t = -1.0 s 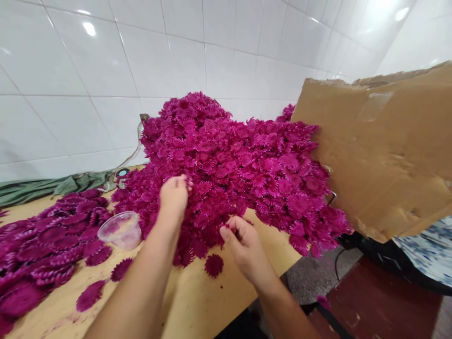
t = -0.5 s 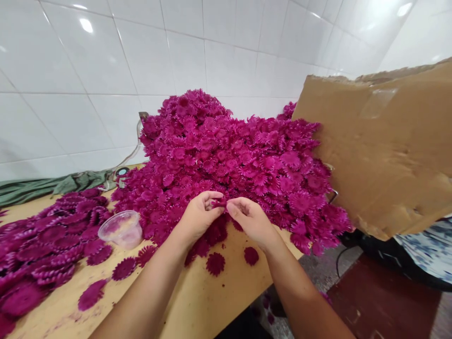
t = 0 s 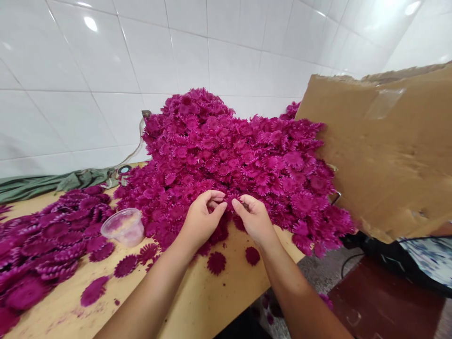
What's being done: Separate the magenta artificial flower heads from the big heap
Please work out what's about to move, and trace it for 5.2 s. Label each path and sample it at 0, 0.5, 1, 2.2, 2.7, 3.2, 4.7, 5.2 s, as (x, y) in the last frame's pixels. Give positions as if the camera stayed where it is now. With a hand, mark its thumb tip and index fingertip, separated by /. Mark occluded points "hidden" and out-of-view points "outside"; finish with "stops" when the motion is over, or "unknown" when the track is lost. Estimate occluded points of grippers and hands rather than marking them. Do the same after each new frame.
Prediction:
stack of magenta flower heads: (230, 202) (227, 206) (254, 216) (244, 218) (246, 213) (247, 216) (247, 212) hidden
magenta flower head: hidden hidden hidden hidden hidden hidden (230, 207) (68, 253)
left hand: (226, 205)/(226, 198) (225, 195)/(224, 201) (214, 196)/(219, 184) (231, 205)/(235, 199) (231, 194)/(231, 203) (225, 200)/(231, 193) (217, 209)/(233, 204) (67, 254)/(78, 246)
right hand: (232, 200)/(237, 210) (228, 202)/(238, 216) (251, 213)/(250, 213) (246, 209)/(252, 223) (247, 212)/(250, 225) (250, 203)/(258, 221) (248, 212)/(252, 207) unknown

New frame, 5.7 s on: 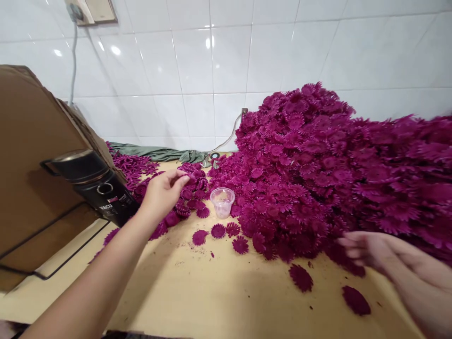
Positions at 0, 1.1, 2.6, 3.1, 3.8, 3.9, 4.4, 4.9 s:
stack of magenta flower heads: hidden (338, 243) (357, 265) (388, 261) (367, 253) (366, 251) (392, 272) (386, 251)
left hand: (193, 180)/(195, 182) (339, 235)/(333, 242) (298, 199)/(303, 207) (337, 229)/(348, 228) (351, 236)/(358, 241) (351, 231)/(356, 237) (353, 236)/(366, 227) (395, 258)/(392, 247)
right hand: (341, 240)/(325, 238) (344, 228)/(347, 248) (358, 265)/(362, 280) (392, 257)/(375, 251) (370, 249)/(360, 260) (372, 253)/(361, 260) (398, 269)/(381, 260) (393, 236)/(376, 252)

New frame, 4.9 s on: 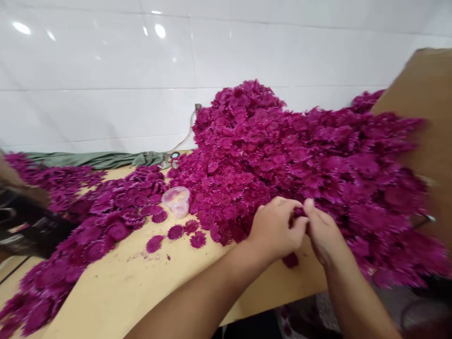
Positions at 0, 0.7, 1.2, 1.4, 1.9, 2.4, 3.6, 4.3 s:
stack of magenta flower heads: (301, 215) (296, 232) (303, 222) (302, 227) (308, 226) (296, 223) (306, 216) (289, 209)
left hand: (304, 218)/(304, 210) (259, 181)/(266, 176) (303, 222)/(310, 225) (296, 213)/(302, 220) (275, 200)/(286, 190) (305, 230)/(310, 224) (309, 224)/(311, 210) (281, 194)/(281, 199)
right hand: (303, 201)/(297, 217) (296, 227)/(293, 235) (311, 216)/(302, 229) (306, 221)/(302, 233) (315, 226)/(310, 224) (310, 215)/(301, 229) (307, 212)/(308, 226) (296, 211)/(295, 223)

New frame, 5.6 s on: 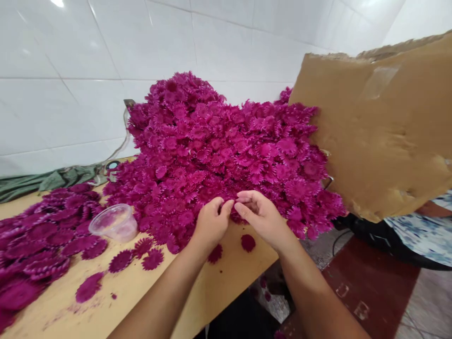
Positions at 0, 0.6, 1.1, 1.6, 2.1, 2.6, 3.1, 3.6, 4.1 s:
stack of magenta flower heads: (232, 204) (227, 206) (210, 199) (216, 217) (221, 211) (209, 218) (201, 202) (210, 207) (209, 205)
left hand: (228, 201)/(221, 214) (232, 207)/(225, 213) (215, 200)/(208, 207) (224, 214)/(222, 216) (230, 211)/(226, 218) (217, 208)/(210, 221) (206, 194)/(204, 214) (217, 201)/(208, 217) (218, 204)/(211, 214)
right hand: (236, 204)/(238, 199) (234, 195)/(231, 201) (219, 181)/(217, 185) (243, 193)/(232, 185) (230, 201)/(227, 207) (244, 173)/(241, 177) (241, 179)/(242, 188) (216, 200)/(218, 191) (216, 189)/(218, 196)

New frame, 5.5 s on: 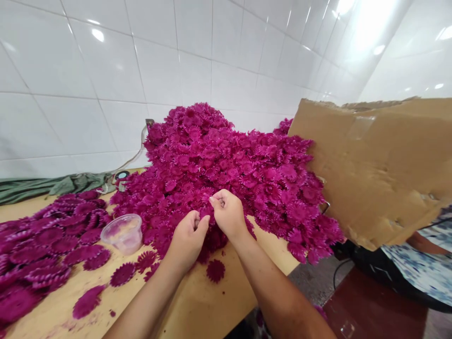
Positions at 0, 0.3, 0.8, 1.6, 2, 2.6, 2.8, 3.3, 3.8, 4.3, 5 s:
stack of magenta flower heads: (206, 215) (198, 250) (198, 224) (185, 240) (186, 233) (182, 227) (185, 243) (175, 238) (171, 240) (153, 260) (171, 247)
left hand: (210, 215)/(200, 227) (203, 239)/(197, 249) (201, 223)/(193, 237) (193, 239)/(194, 238) (192, 221)/(182, 242) (187, 227)/(181, 237) (185, 247)/(178, 259) (178, 231)/(166, 249) (173, 239)/(165, 255) (167, 267)/(166, 276) (176, 248)/(169, 264)
right hand: (209, 199)/(210, 204) (239, 192)/(238, 195) (201, 229)/(199, 225) (233, 203)/(231, 195) (184, 238)/(184, 231) (193, 209)/(190, 214) (208, 198)/(204, 200) (183, 226)/(183, 224) (181, 221)/(186, 234) (212, 195)/(212, 194) (186, 233)/(181, 241)

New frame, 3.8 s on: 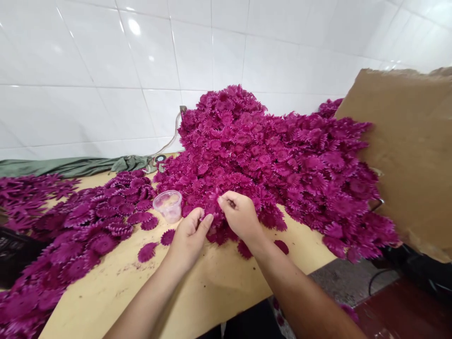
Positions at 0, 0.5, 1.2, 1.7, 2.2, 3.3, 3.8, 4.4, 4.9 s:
stack of magenta flower heads: (211, 215) (200, 228) (210, 221) (204, 227) (206, 224) (196, 229) (211, 221) (199, 220) (207, 220)
left hand: (213, 214)/(206, 226) (213, 235)/(211, 243) (216, 221)/(210, 235) (211, 232)/(205, 245) (212, 219)/(204, 233) (205, 229)/(200, 247) (213, 218)/(214, 218) (205, 210)/(197, 229) (211, 217)/(203, 228)
right hand: (218, 199)/(223, 212) (245, 180)/(244, 179) (222, 211)/(218, 217) (253, 179)/(250, 172) (206, 229)/(206, 227) (245, 176)/(241, 167) (213, 210)/(210, 218) (199, 223)/(203, 225) (219, 202)/(218, 205)

